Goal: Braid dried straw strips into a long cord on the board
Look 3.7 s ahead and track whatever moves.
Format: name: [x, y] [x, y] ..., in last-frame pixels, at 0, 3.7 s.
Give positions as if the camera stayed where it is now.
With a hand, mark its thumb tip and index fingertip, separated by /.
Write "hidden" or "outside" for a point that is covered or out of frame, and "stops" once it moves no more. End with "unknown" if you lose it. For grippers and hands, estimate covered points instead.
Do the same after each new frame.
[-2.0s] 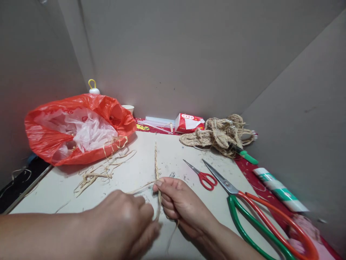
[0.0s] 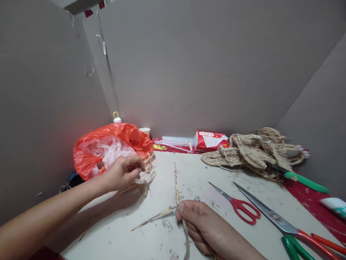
left hand: [140, 171]/[143, 172] [147, 165]/[148, 158]

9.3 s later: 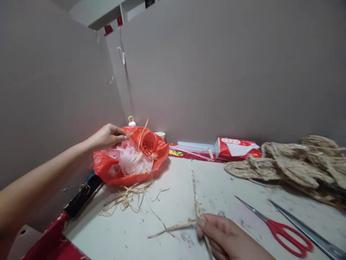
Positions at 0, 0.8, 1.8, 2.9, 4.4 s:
left hand: [128, 140]/[127, 143] [193, 219]/[185, 216] [194, 219]/[200, 235] [202, 218]/[193, 214] [193, 218]/[189, 222]

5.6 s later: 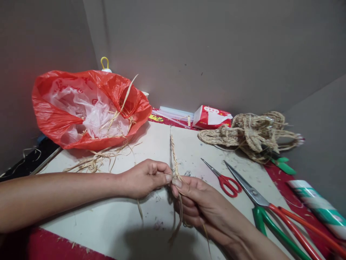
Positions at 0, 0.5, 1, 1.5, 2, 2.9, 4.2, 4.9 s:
left hand: [181, 176]/[173, 187] [182, 177]/[171, 186] [175, 184]/[171, 188] [172, 184]/[169, 189] [176, 186]/[171, 190] [178, 181]/[169, 183] [171, 197]/[171, 188] [169, 184]/[170, 193]
right hand: [172, 179]/[176, 194] [171, 181]/[176, 198] [171, 187]/[175, 202] [175, 182]/[186, 197] [179, 196]/[180, 204] [195, 173]/[190, 176] [170, 181]/[184, 199] [168, 182]/[176, 197]

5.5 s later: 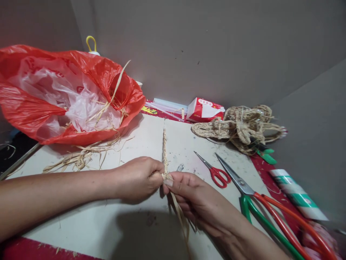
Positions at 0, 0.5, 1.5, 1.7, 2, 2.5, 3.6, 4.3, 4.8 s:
left hand: [160, 178]/[164, 193] [167, 174]/[160, 181] [168, 181]/[165, 192] [172, 181]/[165, 193] [174, 180]/[162, 193] [174, 182]/[169, 195] [166, 187]/[161, 201] [167, 199]/[167, 201] [167, 181]/[163, 194]
right hand: [163, 178]/[168, 192] [168, 179]/[170, 188] [170, 181]/[179, 198] [165, 186]/[170, 205] [174, 197]/[166, 201] [161, 217]/[155, 211] [163, 176]/[171, 195] [160, 182]/[165, 194] [161, 183]/[162, 194]

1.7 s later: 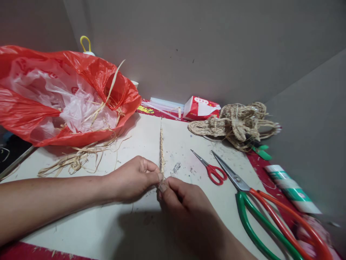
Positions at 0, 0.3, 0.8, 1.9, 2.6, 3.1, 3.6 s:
left hand: [167, 180]/[161, 192] [170, 179]/[158, 192] [169, 181]/[165, 194] [162, 186]/[157, 200] [162, 198]/[163, 200] [163, 180]/[159, 193] [161, 180]/[157, 192]
right hand: [161, 185]/[166, 203] [170, 196]/[162, 200] [158, 216]/[152, 211] [159, 175]/[167, 194] [156, 181]/[161, 193] stops

